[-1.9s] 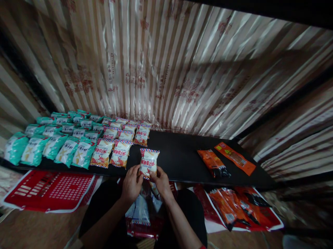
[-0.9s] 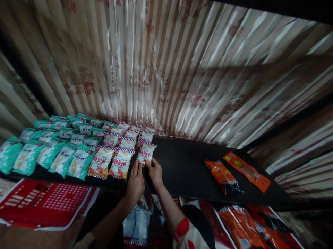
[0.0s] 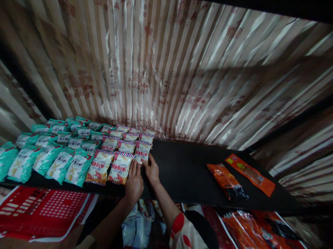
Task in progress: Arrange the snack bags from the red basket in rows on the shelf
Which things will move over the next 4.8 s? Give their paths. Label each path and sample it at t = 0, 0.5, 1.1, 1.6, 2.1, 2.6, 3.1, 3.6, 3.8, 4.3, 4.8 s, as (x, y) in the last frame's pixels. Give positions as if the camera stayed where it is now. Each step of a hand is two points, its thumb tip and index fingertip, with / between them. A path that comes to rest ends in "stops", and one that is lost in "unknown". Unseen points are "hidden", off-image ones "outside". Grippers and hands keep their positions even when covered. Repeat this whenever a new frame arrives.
white and red snack bag with striped edges: hidden hidden hidden hidden (142, 235) (139, 236) (143, 226) (143, 235) (143, 234) (147, 236) (150, 231)
left hand: (138, 177)/(139, 164) (140, 179)/(141, 165) (142, 212)/(149, 208) (129, 223)/(134, 207) (134, 244)/(142, 223) (139, 222)/(142, 220) unknown
right hand: (145, 161)/(148, 153) (147, 163)/(151, 157) (151, 198)/(147, 191) (147, 217)/(146, 205) (150, 225)/(145, 220) (144, 226)/(141, 228) (138, 242)/(134, 243) (155, 226)/(155, 217) (155, 226)/(157, 214) (157, 231)/(155, 227) (160, 233)/(160, 223)

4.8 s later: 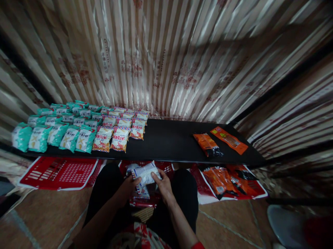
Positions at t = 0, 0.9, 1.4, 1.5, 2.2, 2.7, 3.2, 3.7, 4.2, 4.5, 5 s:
right hand: (152, 174)/(154, 171) (155, 171)/(154, 169) (156, 171)/(155, 169) (156, 171)/(155, 169) (152, 178)/(150, 174) (149, 178)/(150, 174) (149, 179)/(151, 172) (150, 180)/(155, 172) (149, 184)/(150, 175) (150, 189)/(148, 177) (149, 193)/(142, 183)

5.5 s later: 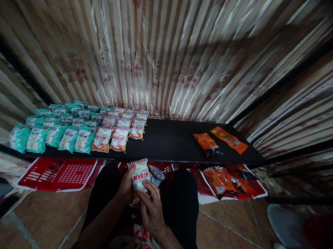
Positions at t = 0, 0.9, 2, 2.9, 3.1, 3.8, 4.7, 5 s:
white and red snack bag with striped edges: (140, 180) (141, 178) (143, 163) (144, 146) (142, 143) (139, 139) stops
left hand: (136, 167)/(144, 169) (140, 164)/(144, 165) (141, 173)/(140, 165) (136, 160)/(136, 151) (135, 160)/(137, 150) (134, 157)/(135, 147) stops
right hand: (146, 202)/(138, 191) (147, 177)/(146, 171) (145, 164)/(145, 161) (143, 148)/(145, 146) (142, 146)/(144, 143) (139, 141)/(141, 139) stops

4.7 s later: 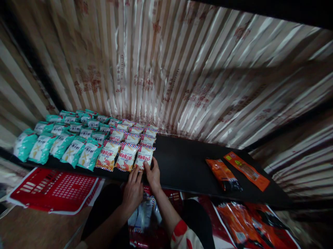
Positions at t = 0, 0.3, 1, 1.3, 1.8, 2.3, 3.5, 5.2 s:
white and red snack bag with striped edges: hidden hidden hidden hidden hidden hidden (141, 215) (148, 218)
left hand: (139, 183)/(143, 172) (139, 183)/(143, 171) (138, 183)/(142, 174) (138, 184)/(143, 174) (139, 185)/(142, 174) (138, 204)/(145, 195) (135, 211)/(138, 202) (147, 212)/(149, 214)
right hand: (147, 163)/(151, 157) (146, 163)/(149, 158) (146, 164)/(149, 158) (146, 164)/(148, 158) (148, 166)/(152, 159) (154, 179)/(153, 174) (142, 197)/(145, 200) (160, 218)/(153, 216)

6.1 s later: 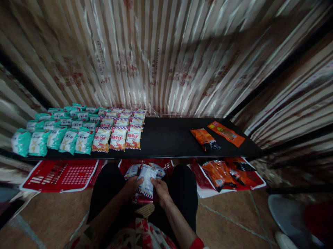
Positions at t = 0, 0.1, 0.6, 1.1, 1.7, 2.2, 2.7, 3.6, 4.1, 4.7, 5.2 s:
white and red snack bag with striped edges: (147, 181) (147, 181) (148, 181) (149, 180) (149, 180) (147, 179) (144, 181) (144, 181) (147, 175) (157, 157) (159, 145)
left hand: (144, 178)/(144, 182) (144, 178)/(144, 180) (143, 181)/(149, 176) (147, 186)/(149, 178) (146, 191)/(148, 177) (141, 186)/(144, 175) (140, 187)/(146, 176) (144, 174)/(144, 174) (144, 169)/(144, 166) (157, 157)/(156, 155) (156, 143)/(156, 144)
right hand: (150, 177)/(151, 181) (151, 177)/(152, 180) (151, 178)/(152, 180) (151, 178)/(152, 182) (149, 178)/(151, 181) (148, 181)/(149, 180) (149, 186)/(146, 173) (147, 182)/(145, 181) (152, 175)/(149, 177) (163, 156)/(158, 159) (164, 147)/(162, 147)

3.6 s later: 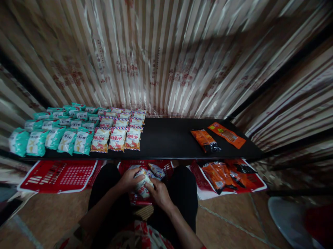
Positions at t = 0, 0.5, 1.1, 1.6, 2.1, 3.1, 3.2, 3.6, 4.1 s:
white and red snack bag with striped edges: (143, 183) (147, 177) (157, 159) (158, 146) (160, 138) (158, 124) (158, 124) (157, 119) (154, 116)
left hand: (144, 176)/(143, 176) (143, 170)/(143, 167) (156, 159)/(156, 156) (156, 145)/(156, 145) (156, 140)/(154, 137) (155, 131)/(152, 126) (155, 130)/(152, 125) (155, 125)/(152, 122) (152, 121)/(149, 118)
right hand: (146, 184)/(144, 183) (151, 177)/(148, 179) (163, 158)/(158, 160) (164, 149)/(161, 148) (164, 140)/(163, 141) (162, 129)/(163, 124) (162, 128)/(163, 123) (160, 124)/(161, 120) (158, 121)/(159, 116)

